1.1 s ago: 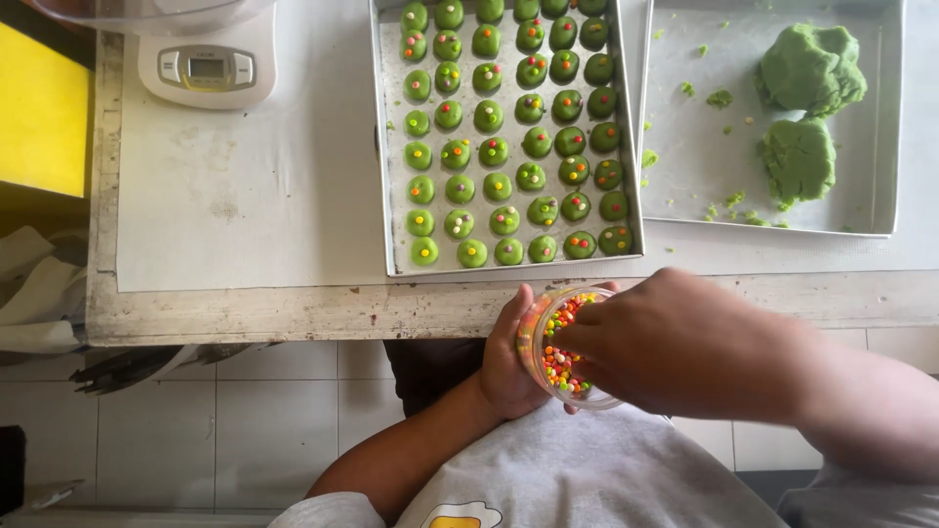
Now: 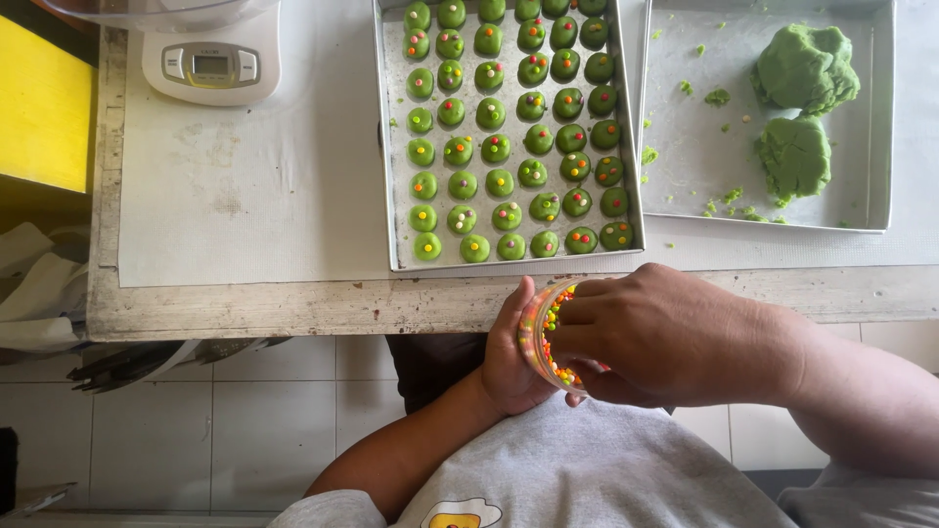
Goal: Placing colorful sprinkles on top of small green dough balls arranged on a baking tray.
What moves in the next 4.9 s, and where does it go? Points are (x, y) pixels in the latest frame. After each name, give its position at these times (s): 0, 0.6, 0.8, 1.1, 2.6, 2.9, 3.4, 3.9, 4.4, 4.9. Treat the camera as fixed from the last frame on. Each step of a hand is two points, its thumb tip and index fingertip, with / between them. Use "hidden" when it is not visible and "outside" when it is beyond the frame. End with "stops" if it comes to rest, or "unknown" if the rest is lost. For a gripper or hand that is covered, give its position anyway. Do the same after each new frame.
clear plastic jar of colorful sprinkles: (566, 337) (588, 339) (587, 341) (591, 344) (588, 340) (585, 340) (568, 338) (567, 341) (583, 342) (586, 348)
left hand: (527, 279)/(600, 330) (529, 279)/(620, 286) (528, 280)/(615, 288) (534, 279)/(621, 288) (532, 282)/(616, 286) (528, 282)/(614, 286) (532, 278)/(617, 285) (526, 280)/(610, 300) (521, 286)/(605, 308) (529, 288)/(620, 293)
right hand: (568, 375)/(578, 367) (613, 80)/(600, 66) (599, 68)/(597, 65) (593, 59)/(597, 59) (608, 68)/(598, 68) (610, 57)/(605, 50) (584, 366)/(566, 345) (585, 355)/(593, 359) (602, 301)/(593, 298) (647, 88)/(649, 81)

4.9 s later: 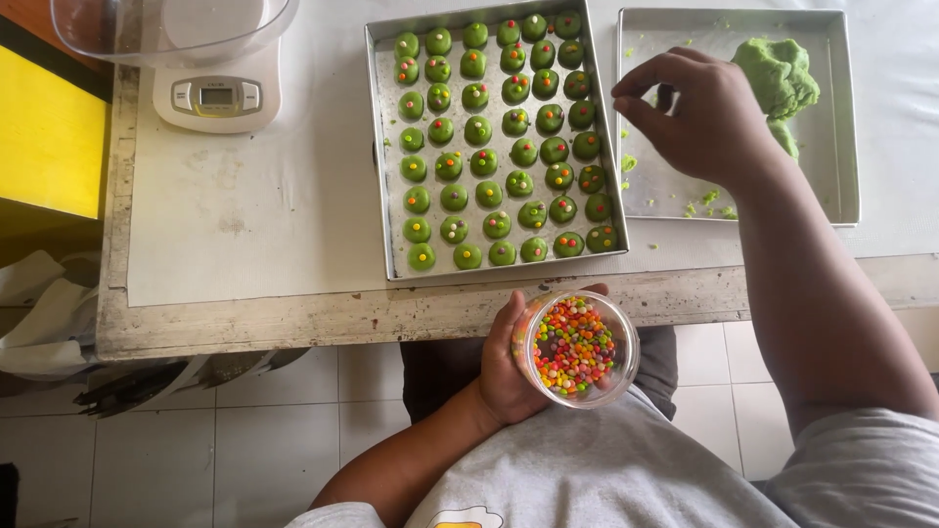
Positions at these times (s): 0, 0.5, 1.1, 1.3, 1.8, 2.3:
right hand: (620, 101)/(622, 95) (590, 118)/(582, 119) (599, 95)/(586, 90) (593, 85)/(578, 84) (587, 90)/(569, 92) (589, 107)/(573, 90)

